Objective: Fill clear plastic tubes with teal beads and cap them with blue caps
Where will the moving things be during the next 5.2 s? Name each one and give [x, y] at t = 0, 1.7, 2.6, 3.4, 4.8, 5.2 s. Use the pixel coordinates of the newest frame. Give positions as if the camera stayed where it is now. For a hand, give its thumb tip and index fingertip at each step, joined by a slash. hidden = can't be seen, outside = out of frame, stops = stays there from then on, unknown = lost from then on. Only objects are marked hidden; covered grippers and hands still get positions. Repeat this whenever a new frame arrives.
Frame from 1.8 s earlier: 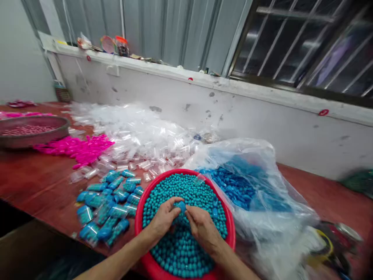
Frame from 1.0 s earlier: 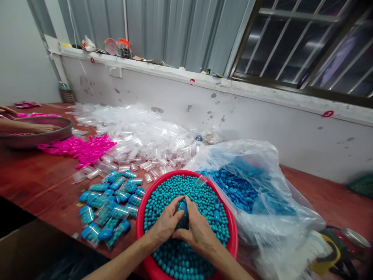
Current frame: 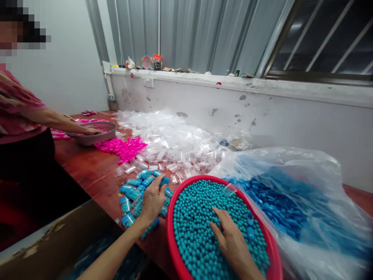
bead-filled tube with blue cap: hidden [146, 234] [153, 211] [184, 238] hidden hidden
bunch of capped bead tubes: hidden hidden hidden hidden [152, 206] [136, 209]
left hand: [165, 184]/[166, 175] [143, 219]/[137, 209] [152, 215]/[156, 206] [185, 227]/[189, 218] [171, 209]/[174, 199] [158, 208]/[161, 202]
right hand: [215, 222]/[212, 208] [212, 236]/[209, 224] [201, 231]/[202, 209] [179, 258]/[181, 215] [205, 229]/[202, 215] [204, 232]/[200, 221]

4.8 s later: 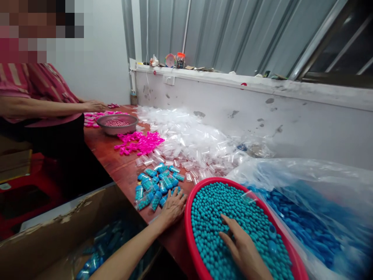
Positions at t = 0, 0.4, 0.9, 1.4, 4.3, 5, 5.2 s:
bunch of capped bead tubes: [167, 199] [153, 200] [147, 212] hidden hidden hidden hidden
bunch of empty clear tubes: hidden hidden hidden hidden [218, 170] [222, 204] [222, 207]
left hand: [185, 205]/[188, 197] [174, 202]/[176, 197] [171, 210]/[174, 200] [180, 192]/[183, 188] [228, 160]/[230, 163] [235, 195]/[235, 193] [231, 194]/[234, 193]
right hand: [223, 232]/[219, 217] [221, 235]/[217, 222] [222, 234]/[217, 224] [233, 234]/[227, 221] [232, 157]/[227, 154] [232, 183]/[227, 176] [241, 202]/[238, 188]

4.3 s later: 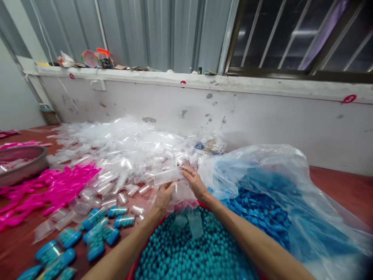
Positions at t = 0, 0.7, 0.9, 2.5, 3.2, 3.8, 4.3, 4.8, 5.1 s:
bunch of empty clear tubes: [178, 185] [192, 238] [193, 249] [177, 246] stops
left hand: [178, 180]/[182, 181] [193, 229]/[194, 222] [185, 234]/[191, 226] [213, 237]/[212, 227] [244, 201]/[243, 200] unknown
right hand: [182, 172]/[178, 168] [184, 216]/[179, 204] [196, 251]/[190, 226] [233, 205]/[226, 201] [274, 195]/[276, 193] [258, 191]/[255, 194] unknown

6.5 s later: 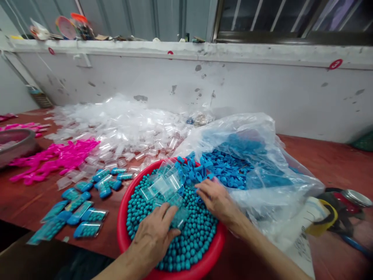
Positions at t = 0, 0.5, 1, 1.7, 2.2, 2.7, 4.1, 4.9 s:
clear tube of teal beads: [179, 218] [171, 211] [169, 203] [182, 216] [179, 216] [182, 215] [170, 215] [167, 214]
left hand: [173, 225]/[177, 208] [166, 218]/[175, 213] [171, 205]/[174, 206] [192, 212]/[191, 213] [185, 212]/[185, 215] [191, 208]/[190, 211] [176, 212]/[176, 214] [171, 209]/[174, 204]
right hand: [198, 191]/[192, 189] [174, 233]/[171, 216] [184, 197]/[179, 187] [193, 197]/[192, 199] [196, 198]/[193, 190] [198, 199]/[194, 197] [192, 208]/[184, 201] [192, 209]/[184, 203]

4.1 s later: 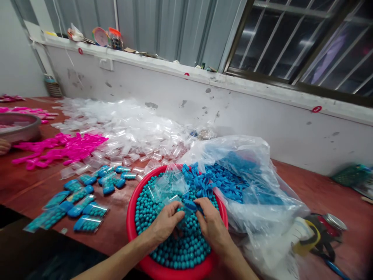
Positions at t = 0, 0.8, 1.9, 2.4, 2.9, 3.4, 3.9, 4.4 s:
blue cap: [191, 205] [195, 205] [185, 206] [183, 207] [183, 211] [183, 208] [181, 204] [175, 205]
left hand: [188, 212]/[184, 214] [181, 210]/[182, 206] [183, 211]/[183, 208] [184, 211]/[184, 201] [184, 213]/[186, 202] [183, 210]/[184, 203] [183, 212]/[185, 195] [179, 208]/[182, 201]
right hand: [200, 211]/[192, 203] [200, 211]/[192, 206] [192, 210]/[184, 206] [189, 213]/[181, 213] [190, 217]/[186, 223] [191, 206]/[190, 194] [174, 234]/[182, 197] [169, 226]/[175, 200]

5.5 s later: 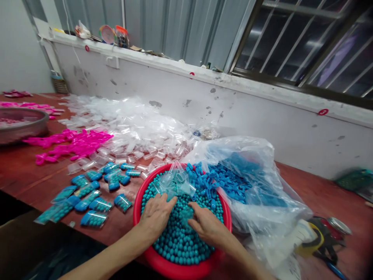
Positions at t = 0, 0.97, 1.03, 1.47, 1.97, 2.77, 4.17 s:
clear tube of teal beads: hidden [178, 216] [178, 215] hidden hidden [182, 208] [180, 212]
blue cap: hidden hidden hidden hidden hidden [204, 194] [188, 202]
left hand: [164, 207]/[176, 199] [177, 213]/[177, 219] [176, 215]/[176, 222] unknown
right hand: [192, 220]/[186, 210] [190, 212]/[189, 209] [196, 211]/[194, 211] unknown

